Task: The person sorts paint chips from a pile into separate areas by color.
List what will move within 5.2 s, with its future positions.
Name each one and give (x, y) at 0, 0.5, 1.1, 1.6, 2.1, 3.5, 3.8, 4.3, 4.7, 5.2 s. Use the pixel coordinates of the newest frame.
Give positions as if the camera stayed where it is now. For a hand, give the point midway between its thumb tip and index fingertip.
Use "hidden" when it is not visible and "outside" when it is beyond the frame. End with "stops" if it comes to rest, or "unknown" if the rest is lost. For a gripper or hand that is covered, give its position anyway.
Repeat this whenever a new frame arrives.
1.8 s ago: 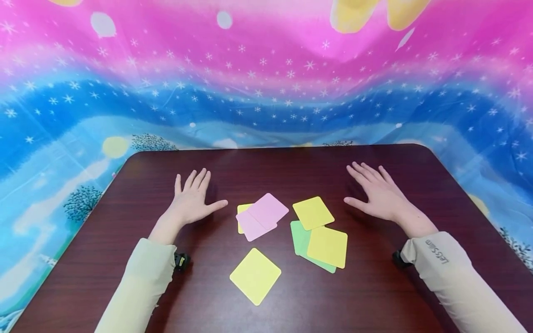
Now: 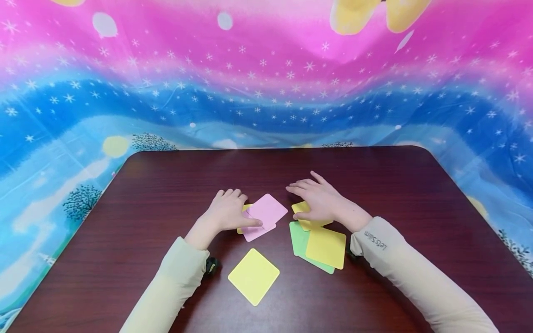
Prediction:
pink square paint chip: (268, 211) (268, 211) (268, 210) (270, 212) (270, 208) (290, 185) (296, 183) (302, 181) stops
left hand: (255, 214) (261, 218) (262, 216) (263, 218) (263, 212) (284, 189) (289, 187) (295, 186) stops
right hand: (293, 204) (284, 208) (279, 209) (279, 211) (280, 208) (299, 188) (303, 186) (308, 184) stops

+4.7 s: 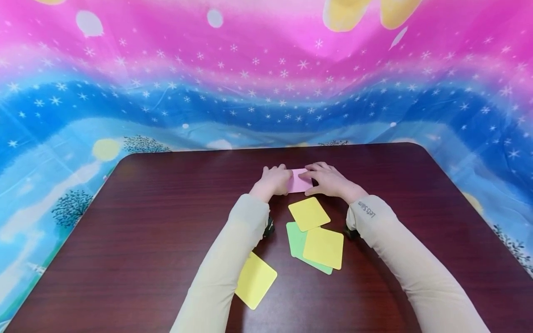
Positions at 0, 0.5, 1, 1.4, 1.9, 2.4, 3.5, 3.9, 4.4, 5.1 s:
pink square paint chip: (252, 231) (252, 231) (252, 231) (252, 231) (252, 231) (252, 231) (251, 226) (252, 225) (254, 220) (272, 203)
left hand: (293, 185) (293, 185) (290, 188) (282, 188) (271, 195) (260, 201) (248, 229) (248, 228) (249, 223) (266, 206)
right hand: (305, 185) (306, 185) (303, 185) (296, 188) (283, 197) (270, 210) (261, 223) (261, 222) (263, 218) (281, 204)

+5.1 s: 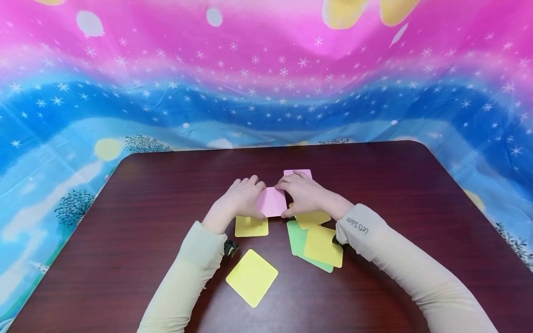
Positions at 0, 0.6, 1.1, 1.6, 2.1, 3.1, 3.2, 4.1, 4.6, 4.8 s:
pink square paint chip: (272, 202) (286, 191) (292, 185) (297, 182) stops
left hand: (267, 205) (282, 193) (287, 186) (293, 184) (296, 181) (296, 182) (295, 182) (278, 186) (268, 191) (266, 196)
right hand: (281, 203) (295, 192) (302, 186) (307, 183) (310, 179) (309, 180) (310, 179) (296, 186) (281, 200) (275, 207)

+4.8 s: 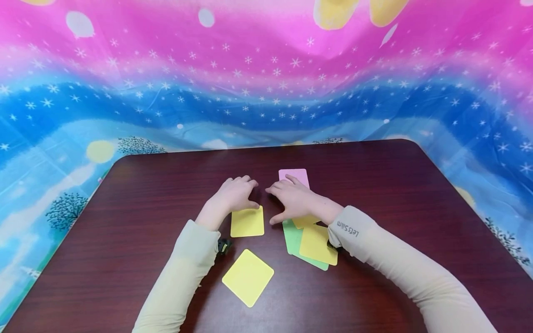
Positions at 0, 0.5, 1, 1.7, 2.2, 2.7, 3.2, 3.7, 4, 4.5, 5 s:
yellow square paint chip: (247, 222) (247, 222) (248, 220) (249, 219) (249, 217) (249, 217) (249, 215) (250, 217) (250, 213) (252, 199) (254, 188)
left hand: (261, 196) (249, 212) (245, 222) (247, 224) (248, 220) (248, 221) (246, 219) (247, 220) (249, 214) (250, 201) (254, 189)
right hand: (270, 206) (260, 218) (259, 219) (258, 220) (257, 217) (256, 217) (256, 218) (256, 217) (258, 217) (260, 202) (261, 189)

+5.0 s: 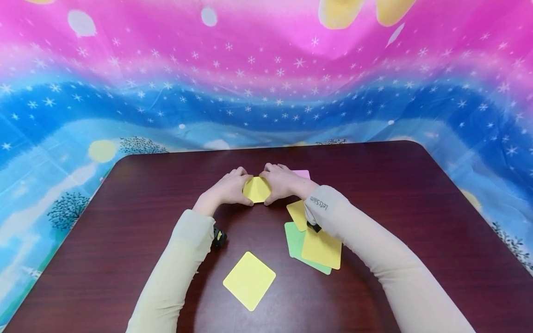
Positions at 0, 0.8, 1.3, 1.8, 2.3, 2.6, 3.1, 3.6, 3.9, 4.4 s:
left hand: (256, 190) (257, 184) (257, 184) (255, 183) (250, 192) (248, 201) (244, 211) (244, 223) (244, 230) (247, 247)
right hand: (264, 191) (266, 184) (266, 184) (266, 184) (268, 192) (266, 202) (266, 213) (265, 226) (266, 233) (268, 248)

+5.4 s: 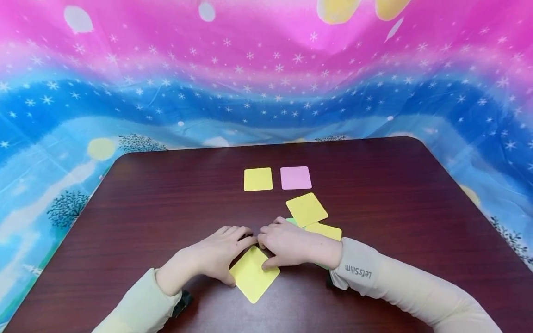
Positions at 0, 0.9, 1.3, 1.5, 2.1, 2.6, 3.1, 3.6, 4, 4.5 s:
yellow square paint chip: (254, 273) (257, 255) (258, 243) (257, 237) (254, 216) (258, 204) (259, 194) (259, 185) (259, 179) (258, 177)
left hand: (248, 263) (250, 256) (250, 244) (250, 239) (247, 217) (250, 206) (253, 196) (252, 187) (252, 181) (252, 180)
right hand: (269, 262) (269, 262) (268, 250) (268, 243) (267, 220) (270, 207) (270, 196) (270, 188) (270, 182) (268, 179)

